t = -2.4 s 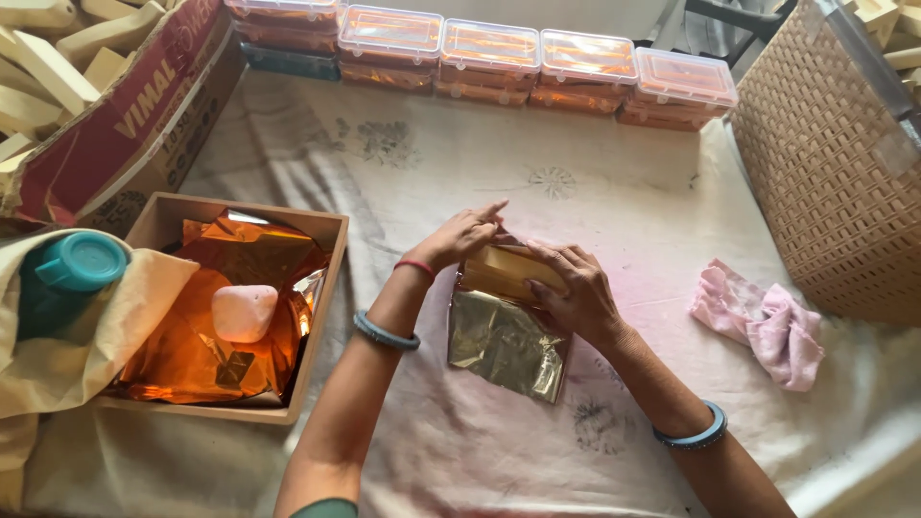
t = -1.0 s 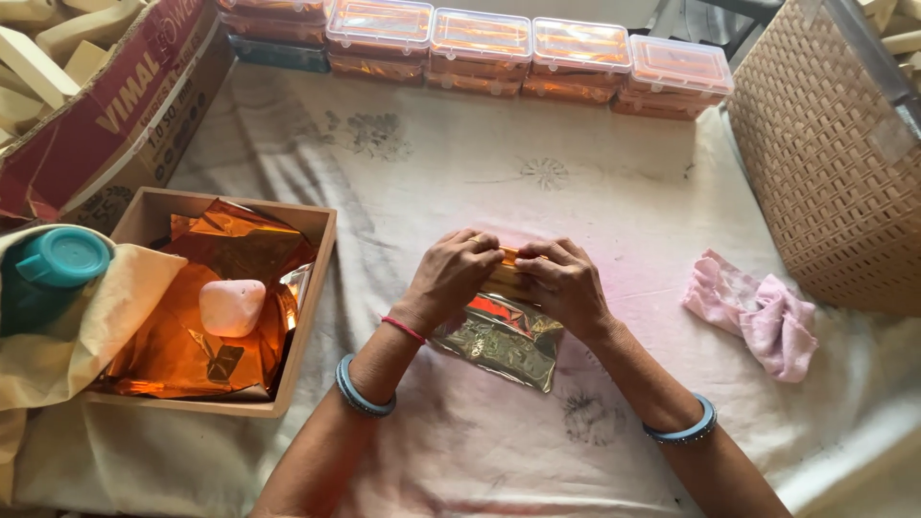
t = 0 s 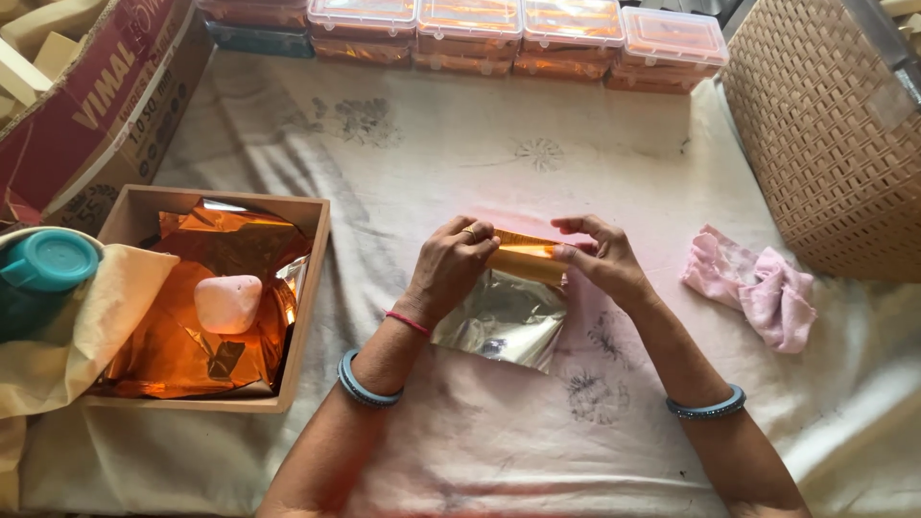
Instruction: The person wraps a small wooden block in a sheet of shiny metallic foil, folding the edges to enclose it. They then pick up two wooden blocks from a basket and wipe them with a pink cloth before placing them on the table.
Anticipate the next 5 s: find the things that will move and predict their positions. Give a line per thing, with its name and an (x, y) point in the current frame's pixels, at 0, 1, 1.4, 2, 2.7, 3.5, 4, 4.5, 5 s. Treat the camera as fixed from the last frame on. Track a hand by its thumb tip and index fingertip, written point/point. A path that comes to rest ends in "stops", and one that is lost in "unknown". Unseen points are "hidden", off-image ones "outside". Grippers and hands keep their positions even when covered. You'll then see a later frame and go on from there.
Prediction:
shiny orange metallic foil sheet: (511, 299) (516, 272) (518, 278) (510, 257) (520, 261) (516, 281) (508, 272) (515, 266) (507, 272)
left hand: (486, 252)/(495, 241) (491, 292)/(485, 286) (505, 326)/(500, 320) (471, 256)/(474, 252) (484, 255)/(497, 213) (493, 309)/(454, 320) (482, 257)/(484, 227) (482, 262)/(485, 227) (478, 266)/(483, 232)
right hand: (557, 250)/(554, 226) (536, 272)/(536, 244) (546, 264)/(552, 237) (549, 268)/(551, 228) (545, 266)/(551, 232) (548, 271)/(551, 235) (543, 269)/(546, 233) (539, 270)/(546, 237) (545, 274)/(548, 245)

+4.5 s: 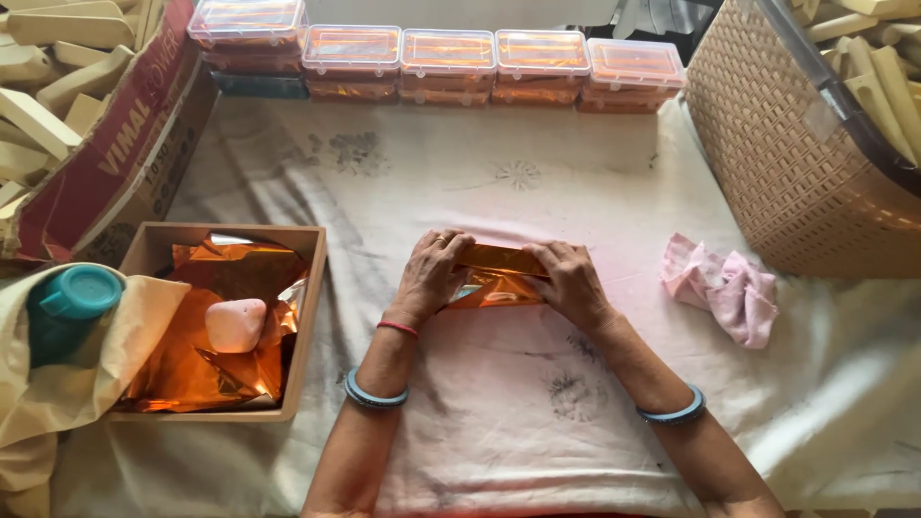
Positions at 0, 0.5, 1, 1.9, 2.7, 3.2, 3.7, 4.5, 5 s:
shiny orange metallic foil sheet: (499, 275) (487, 278) (491, 275) (491, 275) (503, 268) (510, 261) (492, 257) (497, 264) (489, 262)
left hand: (469, 272)/(470, 240) (465, 276)/(468, 244) (463, 274)/(460, 241) (459, 273)/(462, 250) (453, 277)/(462, 235) (465, 267)/(467, 261) (443, 231)/(436, 228) (484, 275)/(475, 259) (472, 284)/(468, 230)
right hand: (521, 278)/(526, 247) (526, 281)/(529, 254) (529, 283)/(528, 260) (534, 286)/(537, 258) (541, 285)/(534, 260) (548, 273)/(546, 248) (534, 281)/(540, 245) (526, 288)/(532, 262) (523, 296)/(525, 259)

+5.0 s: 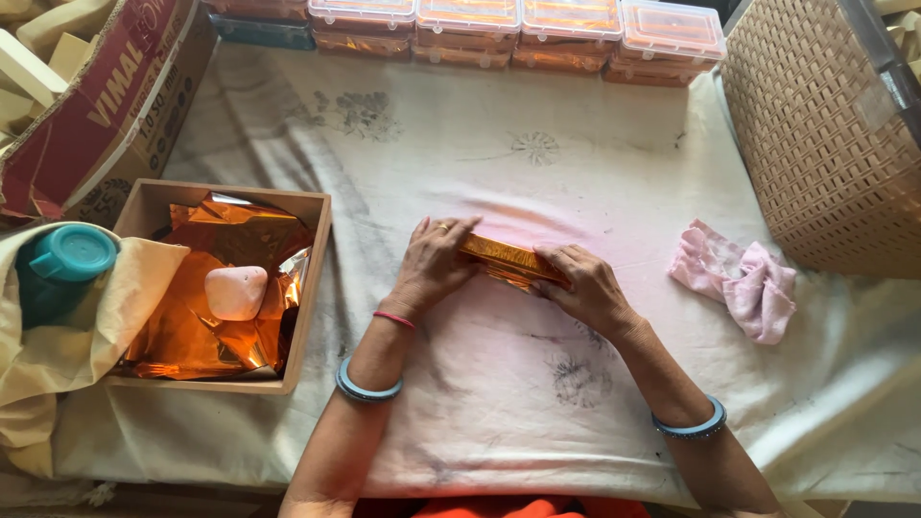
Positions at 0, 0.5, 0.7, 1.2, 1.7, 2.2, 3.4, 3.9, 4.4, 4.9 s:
shiny orange metallic foil sheet: (511, 262) (522, 238) (563, 209) (688, 159) (713, 160) (729, 151) stops
pink cloth: (735, 279) (735, 279) (735, 279) (735, 279) (735, 279) (760, 308) (771, 309) stops
left hand: (479, 270)/(478, 214) (454, 250)/(452, 200) (523, 308)/(532, 278) (542, 338)/(541, 319) (539, 325)/(537, 313) (539, 321)/(538, 308) (539, 321)/(541, 280) (553, 326)/(555, 284) (553, 325)/(556, 285) (531, 324)/(536, 285)
right hand: (533, 287)/(537, 248) (545, 271)/(555, 236) (576, 252)/(593, 218) (684, 196)/(708, 177) (688, 208)/(753, 166) (702, 289)/(726, 261) outside unknown

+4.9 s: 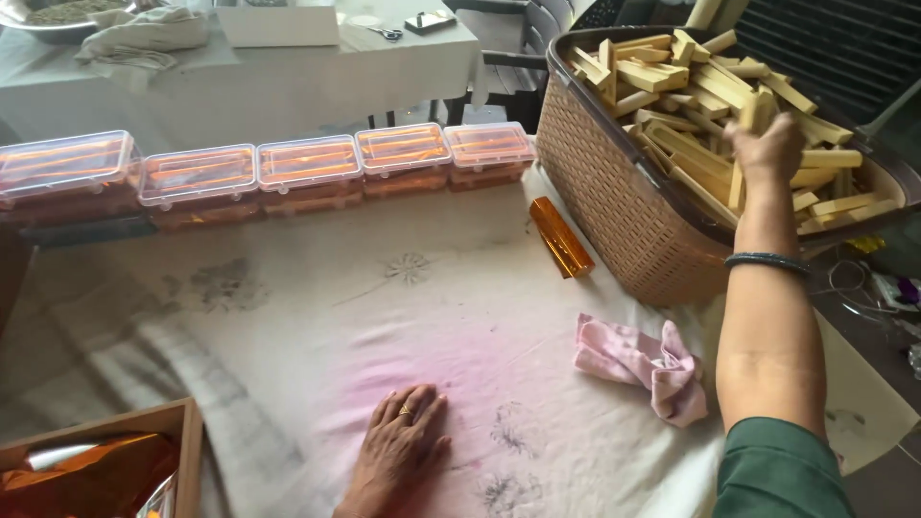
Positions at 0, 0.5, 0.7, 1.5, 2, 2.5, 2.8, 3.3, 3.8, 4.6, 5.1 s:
grooved wooden block: (748, 144) (723, 140) (720, 130) (708, 90) (716, 110) (724, 129) (722, 139) (717, 156) (754, 146) (796, 113) (825, 90)
right hand: (725, 131)/(767, 110) (725, 105)/(721, 106) (694, 116)/(699, 133) (708, 100)/(725, 103) (663, 144)/(687, 149) (694, 129)/(728, 115) (679, 185)/(679, 139) (713, 128)/(717, 128) (757, 114)/(747, 118) (795, 165)/(787, 141) (811, 112)/(822, 100)

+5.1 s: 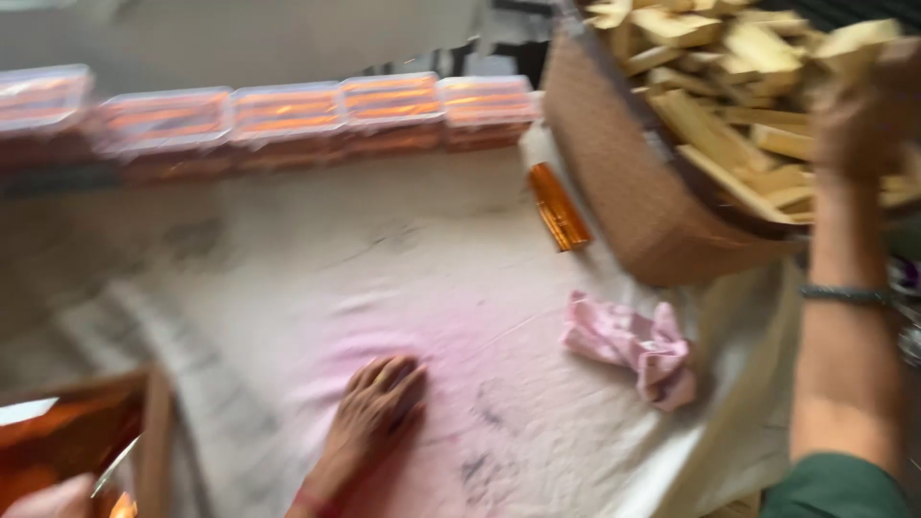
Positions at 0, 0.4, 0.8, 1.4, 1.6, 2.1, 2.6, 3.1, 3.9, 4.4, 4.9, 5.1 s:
pink cloth: (633, 347) (633, 347) (633, 347) (609, 332) (626, 331) (371, 346) (322, 395) (340, 392) (373, 366) (396, 361) (380, 411) (380, 401)
grooved wooden block: (855, 50) (429, 345) (348, 361) (358, 359) (361, 362) (364, 369) (355, 357) (355, 358) (380, 391) (394, 395) (378, 377) (365, 384)
grooved wooden block: hidden (404, 300) (402, 363) (461, 335) stops
left hand: (414, 409)/(415, 368) (361, 360)/(371, 321) (324, 344)/(358, 329) (334, 338)/(364, 330) (340, 340)/(369, 331) (345, 338)/(367, 324) (345, 337)/(365, 336) (347, 339)/(350, 308) (353, 355)/(402, 348) (403, 374)/(411, 338) (368, 347)/(399, 340) (359, 351)/(384, 324)
right hand: (836, 75)/(850, 61) (413, 298)/(422, 302) (406, 312)/(411, 286) (596, 314)/(613, 285) (623, 354)/(633, 327) (415, 323)/(410, 317) (365, 379)/(354, 357) (368, 389)/(363, 373) (380, 352)/(393, 336) (401, 340)/(407, 328) (391, 352)/(389, 332) (384, 364)/(380, 341)

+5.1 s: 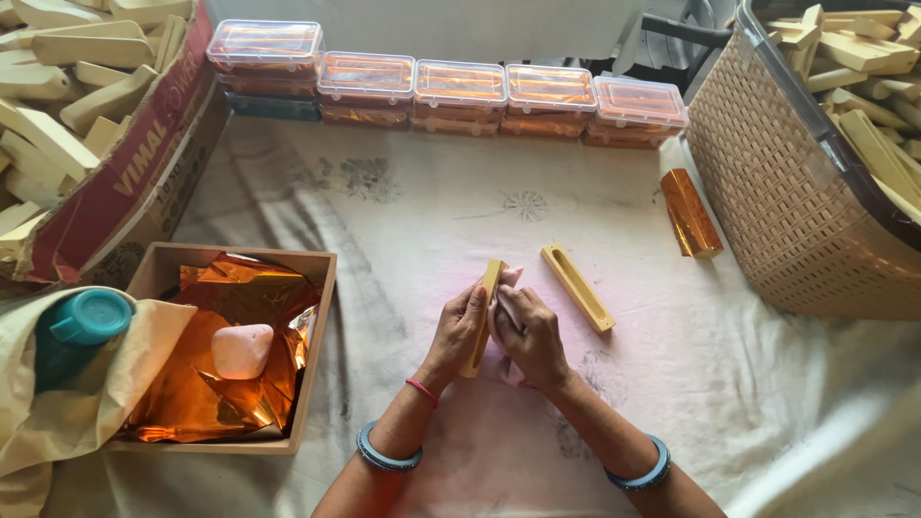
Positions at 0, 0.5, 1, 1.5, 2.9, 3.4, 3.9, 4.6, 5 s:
pink cloth: (505, 317) (478, 347) (512, 294) (496, 327) (520, 359) (453, 313) (456, 311) (477, 289) (465, 317)
grooved wooden block: (481, 318) (458, 285) (491, 340) (486, 314) (460, 306) (458, 278) (452, 275) (469, 274) (455, 276)
left hand: (484, 287)/(504, 274) (441, 271)/(462, 266) (503, 315)/(524, 297) (479, 284)/(493, 292) (445, 271)/(473, 281) (429, 269)/(466, 270) (427, 265)/(467, 260) (458, 274)/(477, 272) (443, 268)/(471, 273)
right hand: (500, 305)/(499, 286) (467, 351)/(462, 334) (507, 303)/(514, 288) (503, 297)/(498, 298) (505, 385)/(504, 350) (445, 332)/(441, 303) (454, 320)/(460, 290) (470, 276)/(474, 260) (466, 320)/(472, 288)

